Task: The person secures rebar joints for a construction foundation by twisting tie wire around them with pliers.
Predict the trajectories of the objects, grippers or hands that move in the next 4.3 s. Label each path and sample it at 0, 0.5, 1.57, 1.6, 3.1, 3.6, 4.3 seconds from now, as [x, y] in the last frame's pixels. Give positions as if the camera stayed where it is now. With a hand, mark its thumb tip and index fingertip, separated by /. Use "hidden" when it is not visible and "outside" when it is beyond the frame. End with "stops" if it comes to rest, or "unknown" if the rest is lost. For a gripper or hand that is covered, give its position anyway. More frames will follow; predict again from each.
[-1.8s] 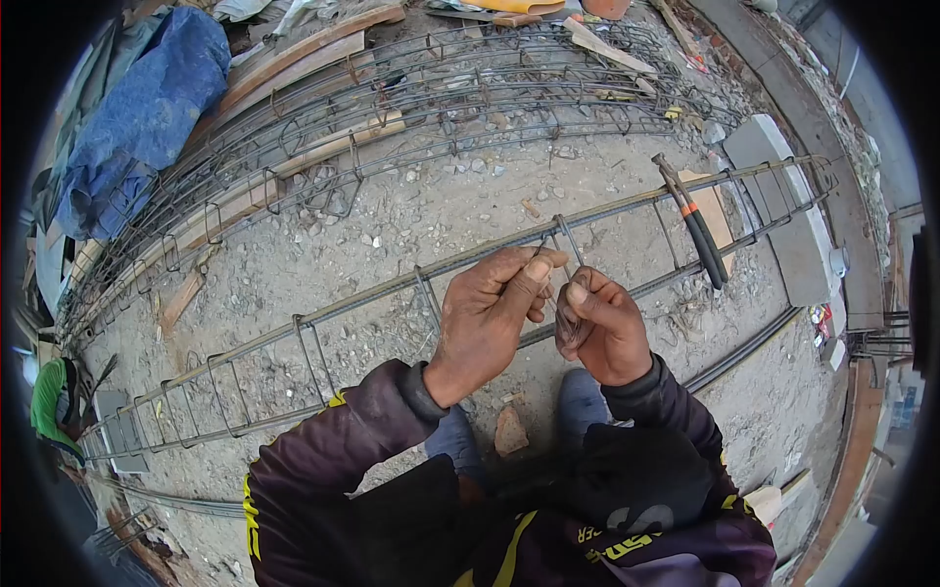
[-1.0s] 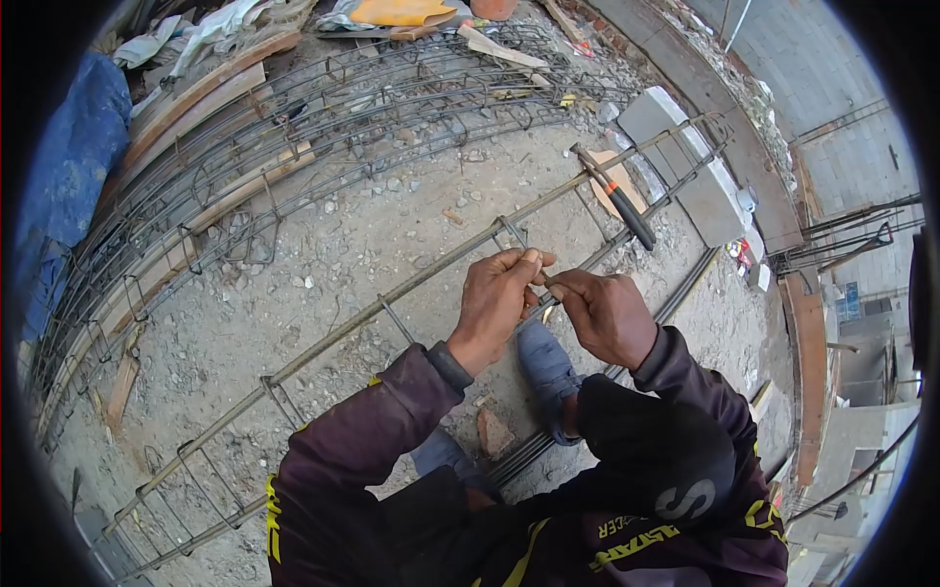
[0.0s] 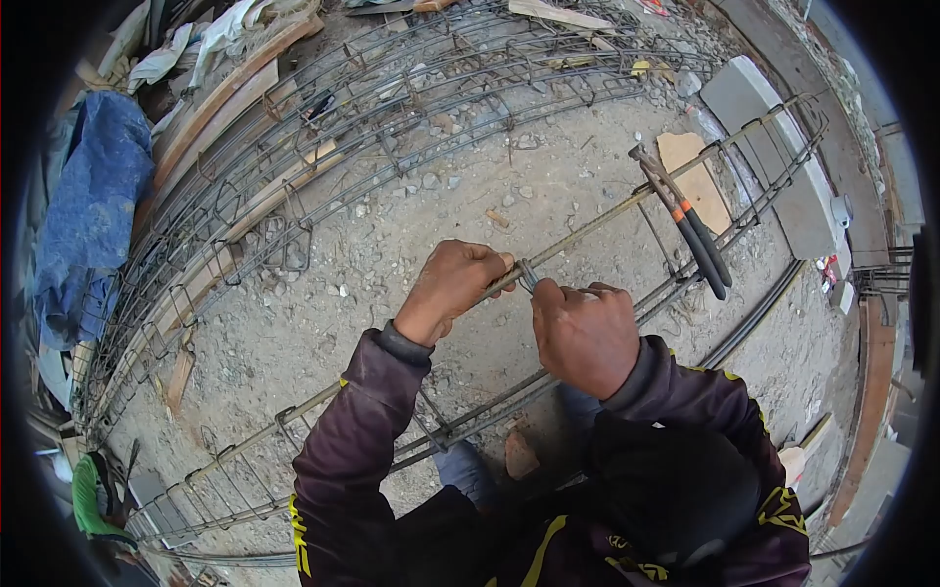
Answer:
thin tie wire: [524, 282] [524, 273] [520, 266] [520, 264] [520, 264] [512, 269] [530, 250]
left hand: [515, 259]/[512, 281] [505, 259]/[504, 268] [514, 280]/[501, 273] [515, 283]/[502, 270] [508, 281]/[512, 268] [515, 278]/[520, 266] [524, 262]/[514, 259]
right hand: [550, 312]/[554, 308] [560, 317]/[561, 316] [553, 317]/[548, 303] [552, 317]/[547, 301] [554, 314]/[550, 302] [543, 266]/[541, 257] [549, 231]/[536, 237]

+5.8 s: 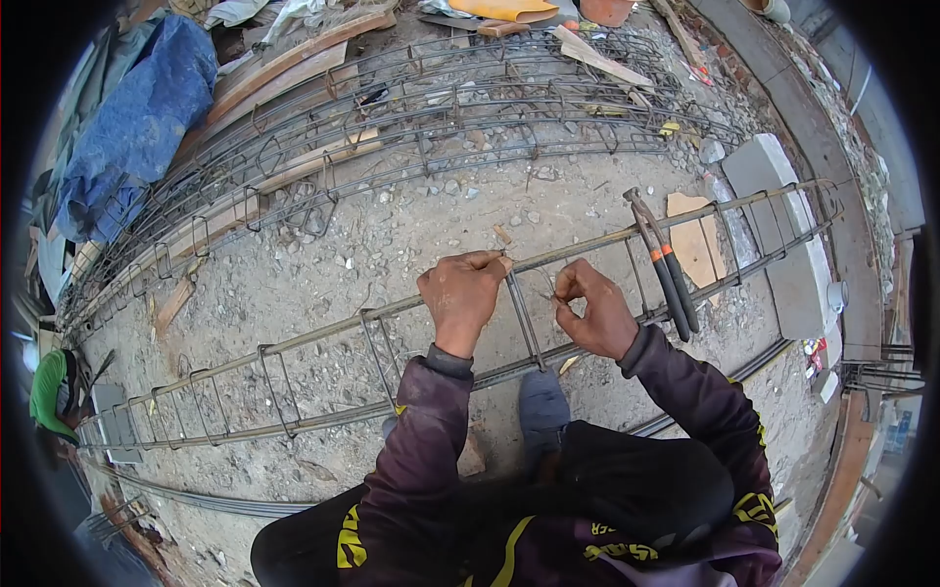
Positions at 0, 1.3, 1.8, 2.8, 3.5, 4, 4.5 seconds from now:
thin tie wire: [535, 291] [509, 267] [512, 264] [519, 258] [494, 258] [490, 256] [509, 256]
left hand: [505, 263]/[494, 257] [501, 261]/[491, 257] [503, 278]/[495, 271] [512, 281]/[496, 268] [511, 271]/[491, 268] [505, 269]/[489, 283] [504, 271]/[490, 282]
right hand: [551, 308]/[559, 290] [536, 290]/[537, 300] [521, 277]/[532, 259] [529, 248]/[536, 241] [486, 245]/[480, 239] [481, 248]/[474, 241] [520, 253]/[541, 252]

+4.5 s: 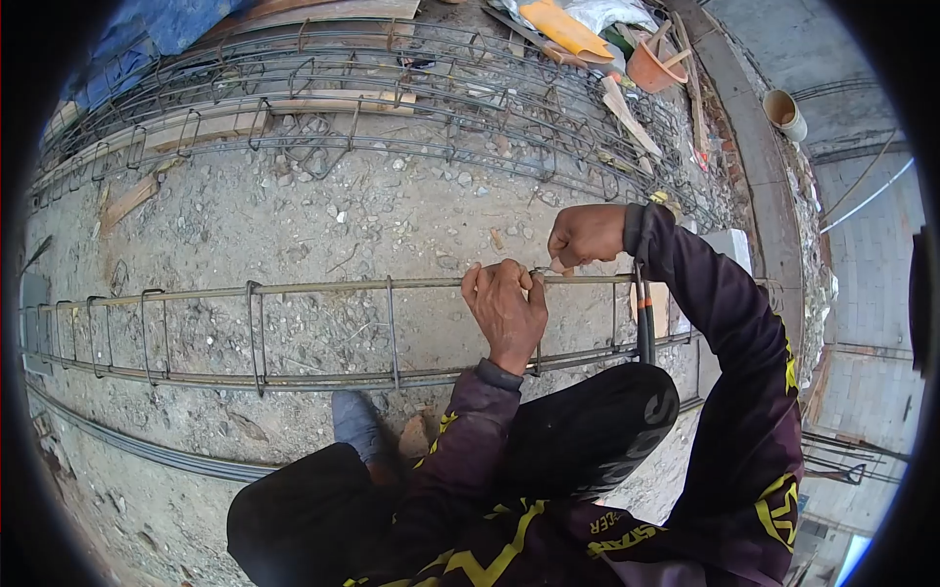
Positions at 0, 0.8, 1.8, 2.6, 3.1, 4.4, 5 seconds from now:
pliers with orange and black handles: [643, 304] [659, 285] [586, 220] [564, 210] [601, 246] [612, 277] [587, 310]
left hand: [537, 279]/[526, 286] [533, 300]/[528, 293] [532, 291]/[530, 281] [532, 294]/[528, 285] [533, 298]/[526, 287] [611, 350]/[566, 292] [610, 315]/[616, 280]
right hand: [559, 270]/[572, 274] [659, 321]/[663, 301] [636, 197]/[577, 181] [575, 178]/[557, 165] [622, 239]/[618, 225] [641, 292]/[639, 273] [611, 362]/[620, 362]

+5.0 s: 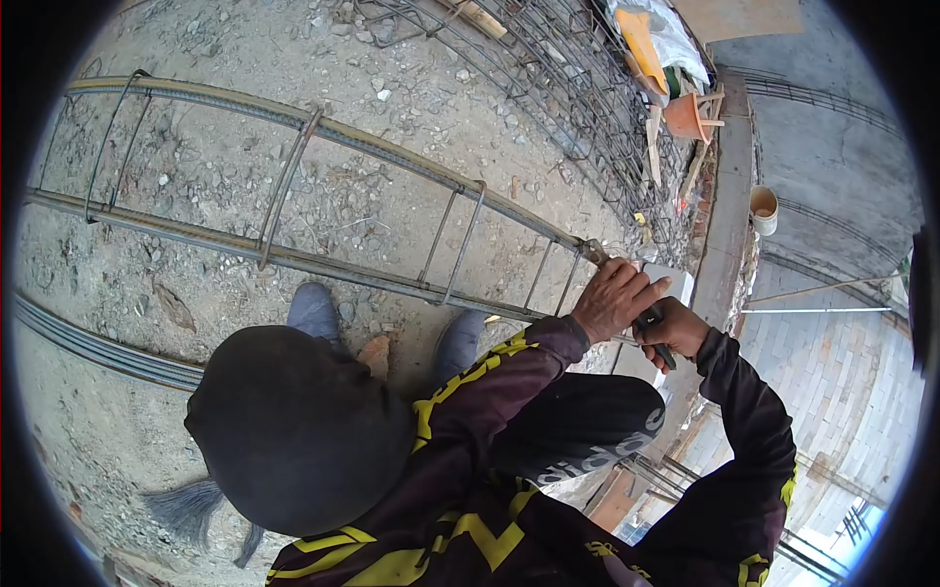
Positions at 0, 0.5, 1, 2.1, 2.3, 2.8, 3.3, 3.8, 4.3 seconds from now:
pliers with orange and black handles: [629, 291] [629, 247] [634, 253] [627, 244] [629, 244] [627, 243] [640, 253] [669, 291] [637, 298]
thin tie wire: hidden hidden hidden hidden hidden hidden hidden [627, 230] [643, 244]
left hand: [645, 302]/[666, 278] [681, 266]/[685, 222] [675, 262]/[677, 220] [673, 246]/[674, 220] [674, 248]/[674, 225] [676, 259]/[685, 217] [658, 275]/[670, 225] [628, 239]/[623, 206] [634, 276]/[621, 271]
right hand: [640, 340]/[643, 342] [686, 287]/[695, 277] [692, 275]/[695, 263] [694, 262]/[702, 242] [694, 244]/[696, 224] [692, 258]/[700, 228] [691, 274]/[692, 255] [680, 324]/[676, 313] [658, 325]/[646, 296]

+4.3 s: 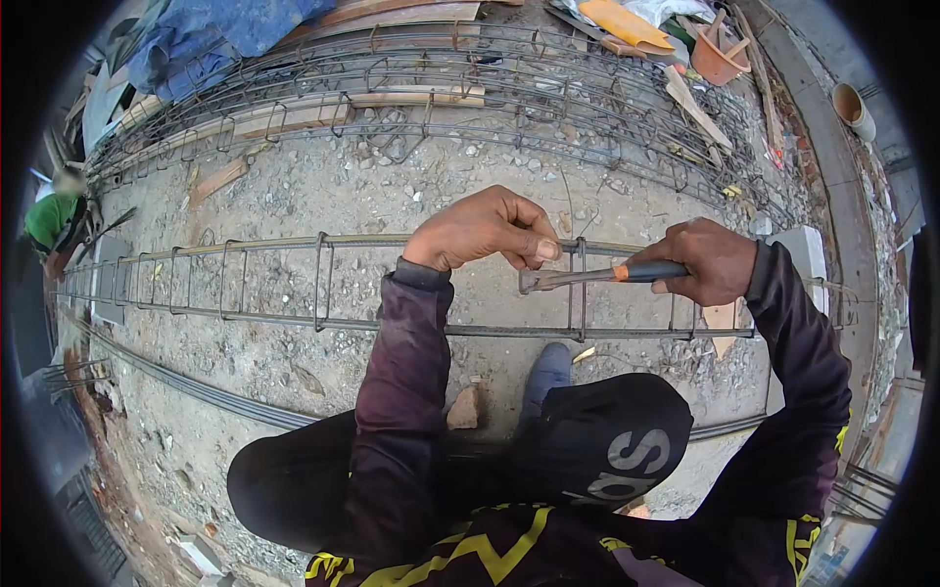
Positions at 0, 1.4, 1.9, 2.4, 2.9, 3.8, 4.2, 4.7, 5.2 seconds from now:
thin tie wire: [567, 213] [356, 262] [381, 295] [407, 346] [433, 343] [432, 333] [432, 332] [435, 332] [439, 342]
left hand: [555, 250]/[552, 252] [348, 263]/[355, 271] [357, 293]/[363, 288] [389, 340]/[388, 334] [424, 337]/[434, 318] [426, 326]/[434, 323] [417, 326]/[435, 324] [435, 305]/[432, 320] [441, 311]/[437, 324]
right hand: [660, 294]/[639, 266] [364, 282]/[358, 263] [378, 321]/[386, 318] [413, 366]/[409, 365] [439, 362]/[425, 372] [437, 343]/[423, 337] [437, 342]/[427, 349] [440, 341]/[427, 342] [432, 358]/[449, 344]

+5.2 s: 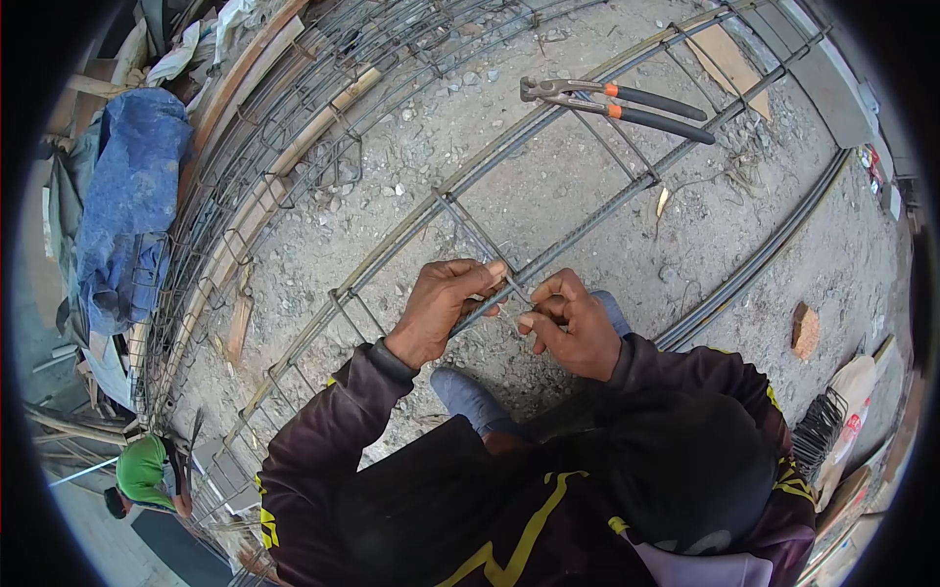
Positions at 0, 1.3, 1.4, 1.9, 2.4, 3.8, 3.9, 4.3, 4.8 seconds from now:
left hand: [494, 264]/[503, 281] [515, 268]/[505, 301] [517, 266]/[508, 300] [519, 271]/[508, 305] [516, 268]/[512, 299] [516, 269]/[512, 297] [517, 271]/[512, 298] [524, 272]/[512, 304] [503, 266]/[512, 296]
right hand: [525, 318]/[531, 291] [526, 322]/[517, 295] [532, 323]/[524, 298] [541, 318]/[536, 320] [548, 265]/[538, 257] [547, 301]/[524, 286] [548, 292]/[521, 284] [535, 320]/[532, 294] [511, 305]/[511, 293]

